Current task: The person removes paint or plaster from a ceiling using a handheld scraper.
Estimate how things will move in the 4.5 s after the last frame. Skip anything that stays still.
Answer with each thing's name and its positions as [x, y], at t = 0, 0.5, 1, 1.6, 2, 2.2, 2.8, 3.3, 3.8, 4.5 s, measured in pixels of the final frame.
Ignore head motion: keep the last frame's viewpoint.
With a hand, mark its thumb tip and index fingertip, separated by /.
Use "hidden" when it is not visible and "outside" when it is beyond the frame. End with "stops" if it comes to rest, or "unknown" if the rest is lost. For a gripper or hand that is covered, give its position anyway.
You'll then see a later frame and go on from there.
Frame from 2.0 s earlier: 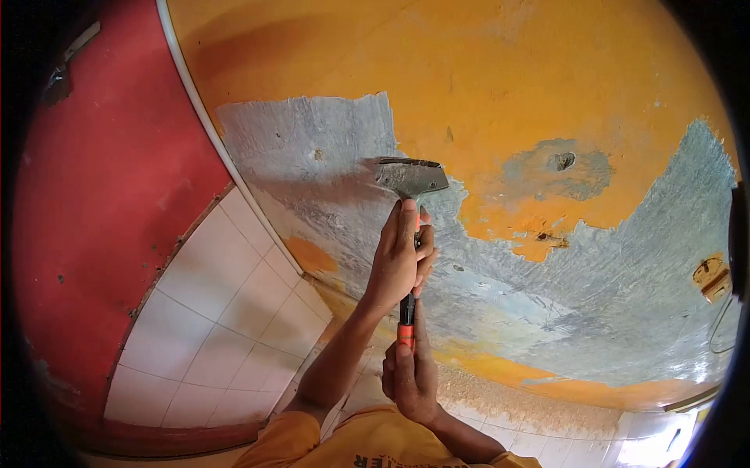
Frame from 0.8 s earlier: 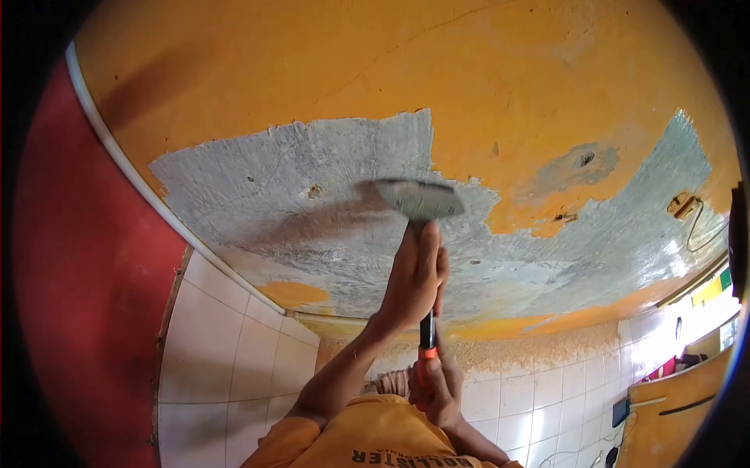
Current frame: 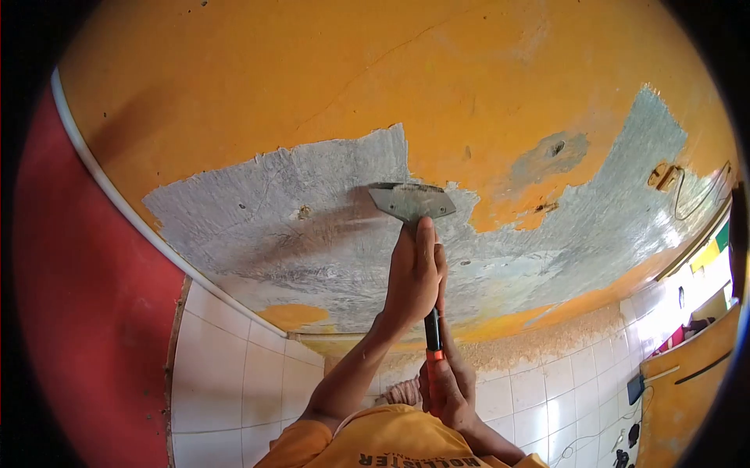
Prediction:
metal scraper with black and orange handle: [422, 246] [426, 250] [420, 271] [440, 284] [434, 268] [429, 254] [429, 259] [436, 256] [438, 259] [444, 262]
left hand: [425, 219]/[437, 240] [423, 227]/[437, 247] [410, 258]/[436, 271] [404, 339]/[416, 332] [428, 376]/[436, 381] [427, 365]/[439, 373] [427, 367]/[429, 367] [434, 373]/[435, 368] [438, 371]/[442, 375] [449, 374]/[449, 369]
right hand: [441, 358]/[438, 323] [443, 364]/[441, 328] [424, 376]/[435, 335] [437, 329]/[435, 313] [445, 248]/[419, 261] [437, 232]/[414, 256] [443, 229]/[424, 268] [452, 221]/[431, 263] [450, 224]/[435, 267] [457, 228]/[442, 270]

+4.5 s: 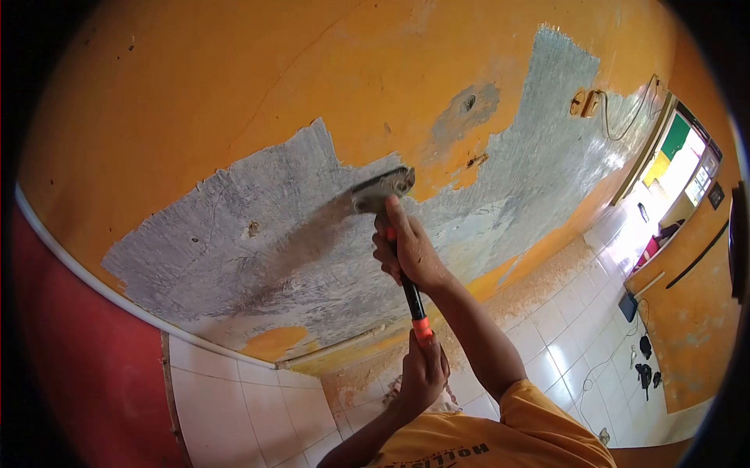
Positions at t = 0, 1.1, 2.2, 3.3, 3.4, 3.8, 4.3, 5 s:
metal scraper with black and orange handle: [395, 235] [397, 244] [406, 273] [379, 237] [382, 230] [387, 220] [390, 229] [390, 245]
left hand: [438, 339]/[436, 336] [431, 338]/[430, 334] [407, 335]/[431, 367] [370, 221]/[381, 211] [374, 207]/[391, 207] [373, 188]/[405, 202] [375, 195]/[408, 214] [375, 223]/[399, 247]
right hand: [396, 198]/[395, 242] [402, 210]/[398, 250] [414, 256]/[397, 273] [408, 305]/[403, 280] [408, 316]/[405, 281] [433, 343]/[430, 301] [432, 348]/[433, 307] [412, 353]/[418, 316]

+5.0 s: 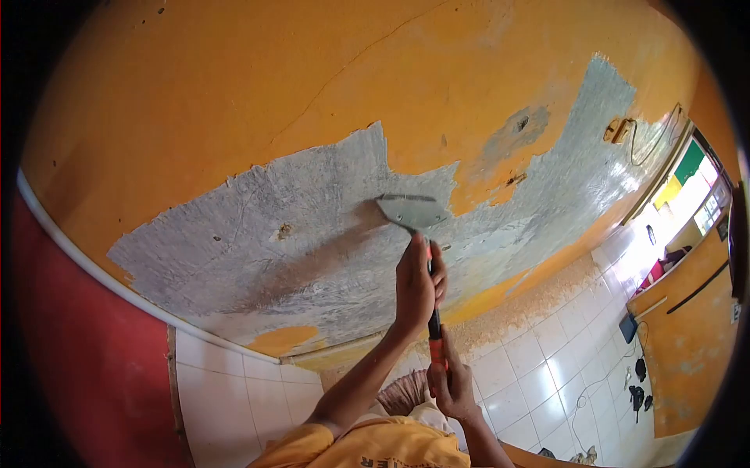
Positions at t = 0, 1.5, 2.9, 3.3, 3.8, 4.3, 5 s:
metal scraper with black and orange handle: [427, 259] [397, 247] [401, 231] [403, 223] [410, 232] [413, 244] [414, 244]
left hand: [417, 236]/[438, 263] [379, 226]/[411, 252] [378, 213]/[416, 239] [383, 207]/[423, 233] [393, 218]/[429, 243] [397, 231]/[429, 252] [398, 228]/[428, 249]
right hand: [436, 367]/[445, 330] [430, 364]/[435, 324] [448, 356]/[450, 313] [451, 356]/[454, 309] [460, 360]/[461, 317] [452, 355]/[454, 317] [447, 359]/[452, 317]

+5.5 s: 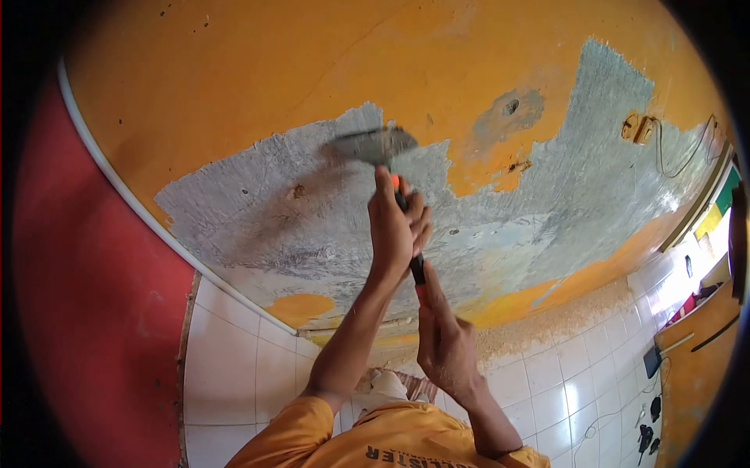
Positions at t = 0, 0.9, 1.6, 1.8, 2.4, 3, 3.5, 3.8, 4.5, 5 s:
metal scraper with black and orange handle: [394, 184] [388, 190] [387, 175] [392, 187] [391, 204] [392, 210] [386, 194] [390, 197] [389, 205] [395, 203]
left hand: [377, 170]/[409, 195] [372, 174]/[403, 199] [369, 165]/[401, 192] [374, 170]/[406, 198] [383, 185]/[408, 201] [379, 202]/[410, 208] [372, 183]/[403, 200] [375, 186]/[408, 201] [376, 185]/[410, 202] [388, 181]/[413, 205]
right hand: [428, 312]/[433, 266] [424, 317]/[429, 269] [422, 317]/[430, 265] [427, 319]/[432, 271] [437, 327]/[438, 283] [420, 341]/[426, 294] [407, 340]/[411, 285] [411, 338]/[421, 284] [369, 343]/[395, 283] [363, 337]/[393, 281]

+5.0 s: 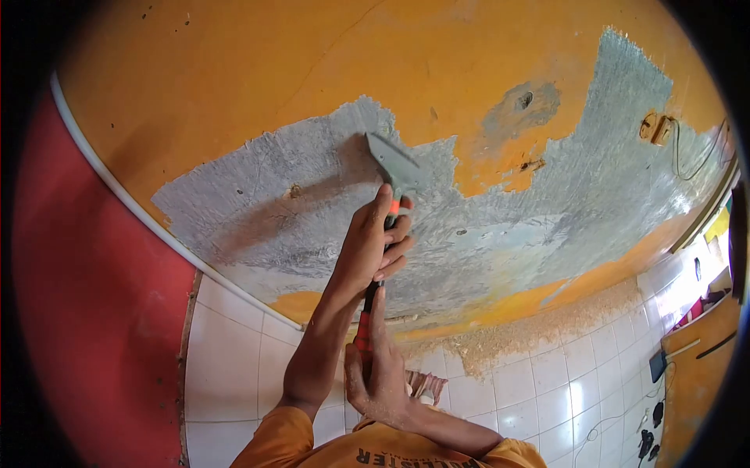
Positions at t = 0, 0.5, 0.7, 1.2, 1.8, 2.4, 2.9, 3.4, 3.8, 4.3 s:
metal scraper with black and orange handle: [394, 207] [400, 204] [395, 215] [405, 208] [404, 199] [397, 213] [384, 212] [385, 188] stops
left hand: [386, 183]/[415, 208] [393, 176]/[422, 204] [387, 188]/[416, 214] [394, 182]/[423, 207] [394, 168]/[424, 197] [392, 178]/[420, 207] [362, 197]/[403, 210] [360, 167]/[401, 185] stops
right hand: [359, 348]/[391, 291] [359, 349]/[391, 287] [361, 351]/[391, 292] [379, 350]/[406, 288] [373, 352]/[399, 283] [370, 355]/[398, 286] [416, 333]/[423, 289] [423, 322]/[427, 274] [426, 322]/[428, 274] [430, 324]/[431, 273]

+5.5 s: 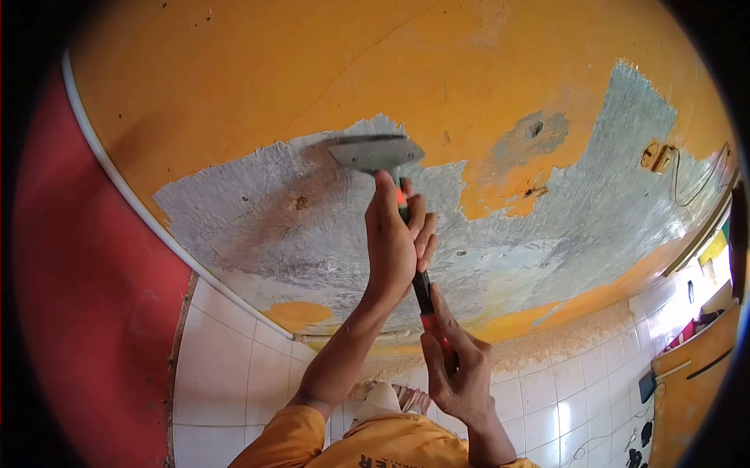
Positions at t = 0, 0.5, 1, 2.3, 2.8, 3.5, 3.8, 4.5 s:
metal scraper with black and orange handle: [401, 199] [395, 196] [398, 185] [393, 190] [408, 224] [408, 216] [408, 201] [412, 195]
left hand: [380, 172]/[418, 194] [375, 168]/[412, 189] [372, 154]/[413, 179] [372, 163]/[409, 185] [391, 199]/[424, 221] [388, 188]/[420, 217] [387, 174]/[423, 201] [393, 168]/[425, 197]
right hand: [429, 337]/[437, 284] [432, 342]/[437, 289] [435, 340]/[444, 281] [424, 343]/[435, 286] [429, 342]/[436, 299] [431, 346]/[440, 297] [430, 340]/[440, 290] [435, 337]/[445, 285]

